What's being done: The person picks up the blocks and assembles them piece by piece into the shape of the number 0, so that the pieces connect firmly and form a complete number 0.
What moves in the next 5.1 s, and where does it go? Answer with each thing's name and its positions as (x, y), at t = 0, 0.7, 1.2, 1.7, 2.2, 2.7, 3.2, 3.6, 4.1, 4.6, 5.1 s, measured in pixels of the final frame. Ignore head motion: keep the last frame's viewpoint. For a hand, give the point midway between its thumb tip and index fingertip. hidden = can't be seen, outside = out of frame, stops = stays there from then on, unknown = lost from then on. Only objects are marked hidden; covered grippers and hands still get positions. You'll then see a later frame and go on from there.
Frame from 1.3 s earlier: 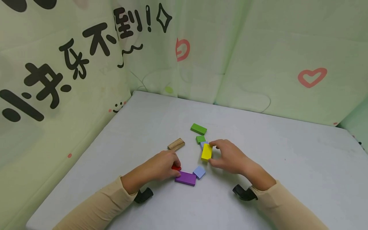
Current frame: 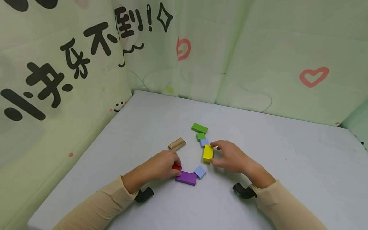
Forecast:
yellow rectangular block: (208, 153) (204, 153) (205, 154) (203, 153) (199, 153) (201, 154) (203, 155) stops
light blue square block: (205, 143) (203, 141) (203, 141) (201, 141) (197, 141) stops
right hand: (215, 151) (212, 151) (212, 153) (210, 152) (207, 151) (209, 153) (210, 154) stops

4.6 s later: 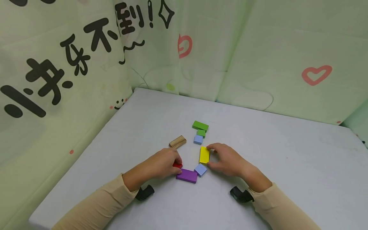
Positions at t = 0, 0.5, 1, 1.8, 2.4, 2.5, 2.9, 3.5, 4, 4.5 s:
right hand: (212, 155) (212, 155) (212, 155) (212, 155) (212, 155) (212, 154) (213, 154) (213, 154) (212, 148) (206, 141)

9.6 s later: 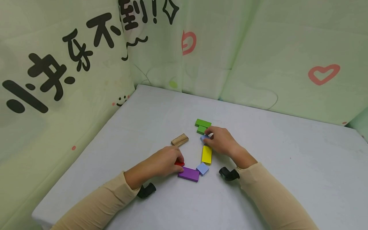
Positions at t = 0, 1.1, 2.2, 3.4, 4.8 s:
right hand: (209, 136) (209, 138) (209, 138) (212, 151) (210, 159)

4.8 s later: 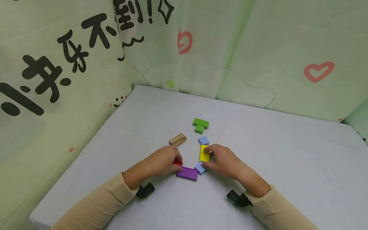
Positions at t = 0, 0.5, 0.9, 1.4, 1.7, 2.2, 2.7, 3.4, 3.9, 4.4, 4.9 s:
brown wooden rectangular block: (178, 139) (178, 139) (178, 139) (178, 139) (178, 140) (179, 141) (178, 143) (177, 146) stops
left hand: (186, 166) (187, 166) (187, 164) (185, 143) (186, 140) (185, 139) (185, 141) (184, 143) (183, 146) stops

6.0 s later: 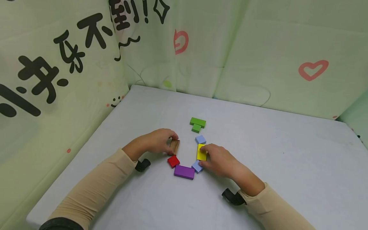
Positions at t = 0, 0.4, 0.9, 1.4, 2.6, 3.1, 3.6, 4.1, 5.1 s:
left hand: (181, 145) (181, 145) (183, 143) (190, 135) (203, 129) (204, 130) (203, 131) (201, 132) (200, 131)

